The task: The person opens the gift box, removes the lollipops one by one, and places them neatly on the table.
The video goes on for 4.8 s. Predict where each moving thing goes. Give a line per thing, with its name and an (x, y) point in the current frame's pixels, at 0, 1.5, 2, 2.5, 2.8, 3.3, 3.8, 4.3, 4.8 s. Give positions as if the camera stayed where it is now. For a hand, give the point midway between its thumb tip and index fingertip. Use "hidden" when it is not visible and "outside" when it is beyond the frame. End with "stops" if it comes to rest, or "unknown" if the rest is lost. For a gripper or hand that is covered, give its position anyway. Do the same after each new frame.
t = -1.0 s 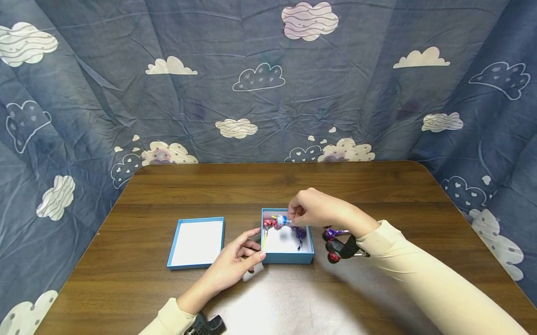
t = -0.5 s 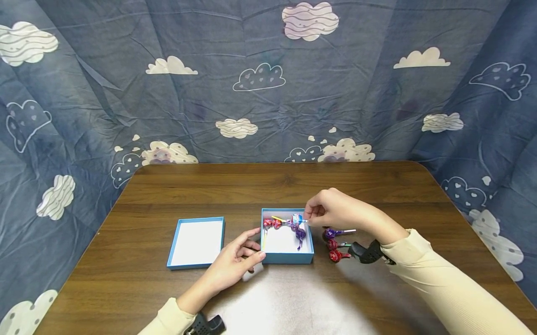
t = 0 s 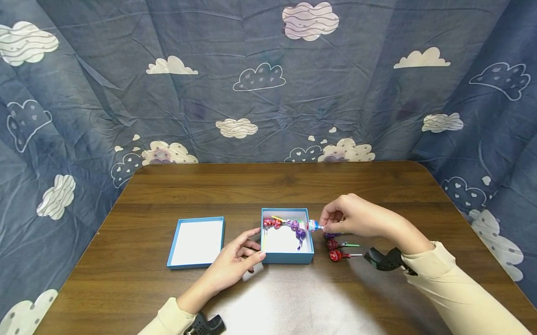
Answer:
blue and white lollipop: (313, 225) (343, 268) (339, 270) stops
right hand: (331, 230) (358, 270) (355, 271) (353, 269) (353, 268) (354, 266) (353, 261) (338, 242) (316, 229)

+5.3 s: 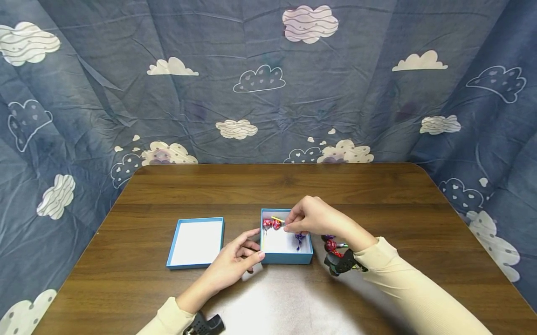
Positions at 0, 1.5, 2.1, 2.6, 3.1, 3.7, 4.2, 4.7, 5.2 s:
right hand: (294, 229) (274, 241) (274, 240) (273, 239) (281, 242) (287, 237) (289, 236) (293, 234) (296, 230)

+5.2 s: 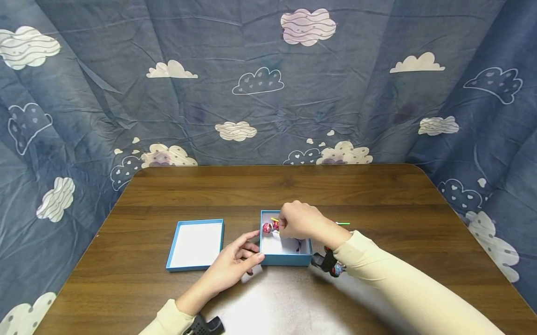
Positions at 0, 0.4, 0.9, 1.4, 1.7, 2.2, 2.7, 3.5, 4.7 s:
red lollipop with yellow stick: (268, 228) (275, 221) (292, 206) (311, 200) (321, 198) (336, 202) (351, 210) (360, 224) (361, 222)
right hand: (295, 231) (300, 225) (317, 215) (333, 209) (343, 207) (357, 210) (370, 215) (380, 226) (380, 225)

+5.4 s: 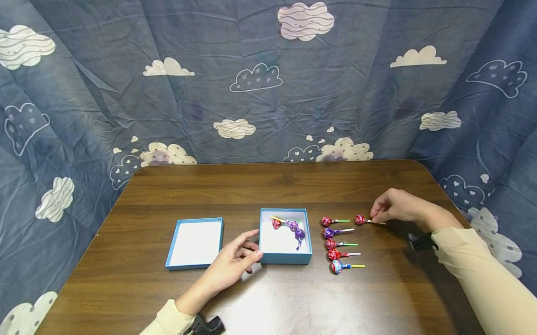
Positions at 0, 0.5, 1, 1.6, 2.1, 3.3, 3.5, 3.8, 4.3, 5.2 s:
light purple lollipop with yellow stick: (293, 225) (293, 225) (293, 225) (293, 225) (293, 225) hidden hidden hidden hidden (272, 233)
right hand: (378, 220) (363, 210) (339, 211) (316, 222) (298, 226) (290, 234) (293, 234) (292, 237) (290, 240) (293, 235)

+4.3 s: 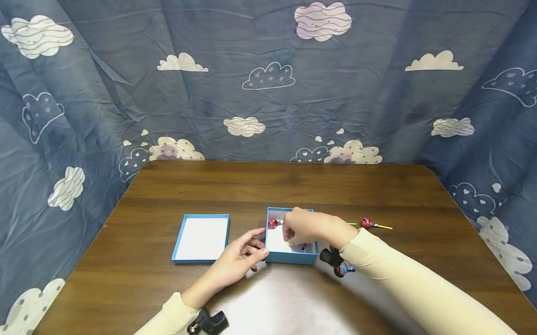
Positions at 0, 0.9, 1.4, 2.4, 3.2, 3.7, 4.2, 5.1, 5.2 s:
light purple lollipop with yellow stick: hidden (279, 233) (280, 233) (277, 229) (300, 208) (313, 209) (332, 210) (358, 219) (360, 221)
right hand: (297, 240) (300, 236) (296, 239) (295, 234) (318, 215) (333, 216) (351, 216) (376, 225) (378, 227)

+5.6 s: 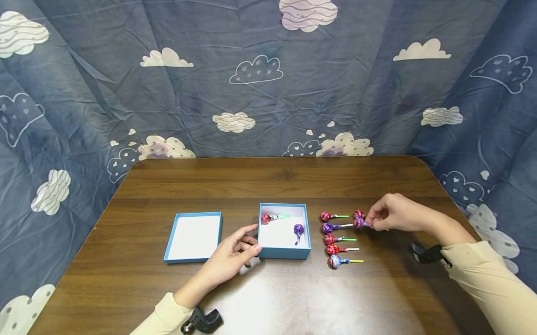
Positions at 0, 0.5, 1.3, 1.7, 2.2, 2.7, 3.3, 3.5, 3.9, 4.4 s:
right hand: (378, 226) (381, 230) (376, 231) (376, 230) (377, 228) (378, 226) (355, 214) (345, 210) (317, 207) (296, 210)

